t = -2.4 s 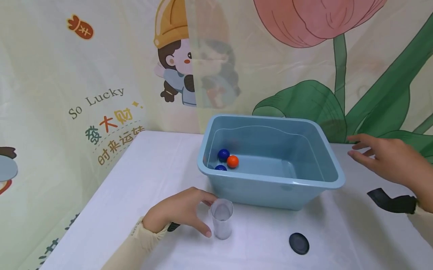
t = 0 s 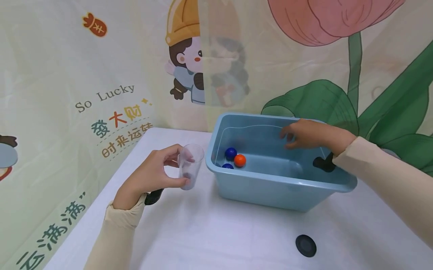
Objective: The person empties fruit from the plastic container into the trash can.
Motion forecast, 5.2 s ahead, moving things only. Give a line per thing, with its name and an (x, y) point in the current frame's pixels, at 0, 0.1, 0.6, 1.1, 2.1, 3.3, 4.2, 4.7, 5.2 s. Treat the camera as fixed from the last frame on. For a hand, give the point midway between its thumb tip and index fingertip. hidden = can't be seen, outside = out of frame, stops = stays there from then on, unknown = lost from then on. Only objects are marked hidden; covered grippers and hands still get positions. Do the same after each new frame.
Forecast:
clear plastic tube: (190, 167) (190, 161) (193, 148) (196, 146) (198, 146) (199, 146) (201, 145) stops
orange ball: (240, 160) (240, 160) (240, 160) (240, 160) (239, 160) (246, 138) (242, 131) (234, 128) (221, 130)
left hand: (187, 172) (187, 166) (190, 151) (193, 148) (194, 145) (195, 147) (197, 147) stops
right hand: (282, 144) (280, 145) (263, 148) (249, 156) (239, 164) (248, 140) (244, 132) (234, 130) (222, 132)

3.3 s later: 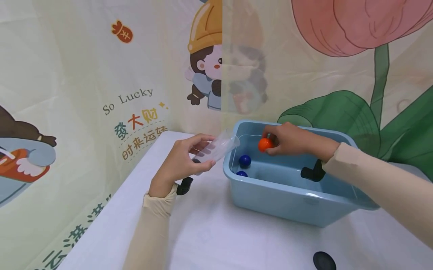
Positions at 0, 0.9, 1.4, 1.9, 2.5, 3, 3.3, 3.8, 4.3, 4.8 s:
orange ball: (265, 145) (263, 138) (255, 135) (243, 136) (240, 136) (204, 158) stops
right hand: (265, 147) (263, 139) (254, 136) (242, 138) (240, 137) (245, 138) (247, 141) (247, 150) (242, 161) (241, 170)

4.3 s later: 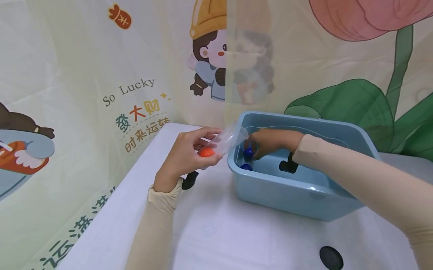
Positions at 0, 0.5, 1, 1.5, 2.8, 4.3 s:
blue ball: (246, 169) (246, 169) (246, 169) (245, 166) (251, 159) (264, 135)
right hand: (248, 155) (246, 165) (245, 172) (242, 172) (249, 165) (261, 136)

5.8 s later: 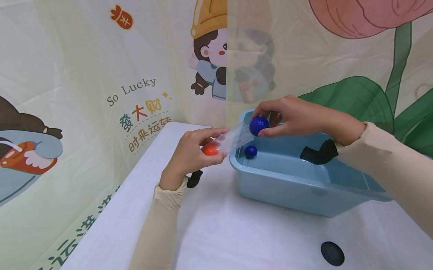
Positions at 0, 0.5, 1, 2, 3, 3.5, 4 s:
blue ball: (259, 126) (254, 128) (253, 128) (223, 143) stops
right hand: (256, 129) (251, 131) (249, 131) (253, 134) (253, 144) (255, 147) (252, 148)

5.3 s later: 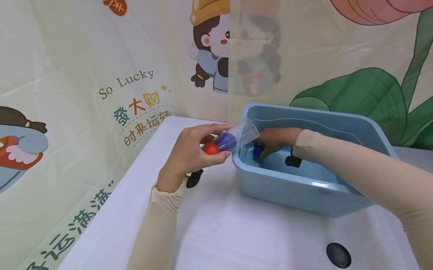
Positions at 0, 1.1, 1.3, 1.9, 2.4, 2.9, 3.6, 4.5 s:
blue ball: (258, 152) (265, 138) (267, 136) (271, 127) (272, 125) (270, 123) (262, 125) (240, 131)
right hand: (257, 153) (263, 140) (265, 139) (268, 131) (268, 129) (265, 126) (257, 129) (275, 133)

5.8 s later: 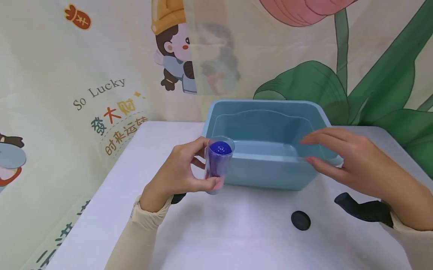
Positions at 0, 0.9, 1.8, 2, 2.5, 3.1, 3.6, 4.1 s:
clear plastic tube: (219, 165) (259, 192) (267, 195) stops
blue ball: (220, 151) (260, 185) (269, 190) stops
round black lid: (300, 221) (300, 221) (300, 221) (300, 221) (300, 215) (302, 210) (303, 200) (295, 190)
left hand: (216, 167) (258, 196) (265, 199) stops
right hand: (302, 154) (325, 191) (301, 217) (301, 218) (300, 217) (302, 211) (304, 202) (297, 191)

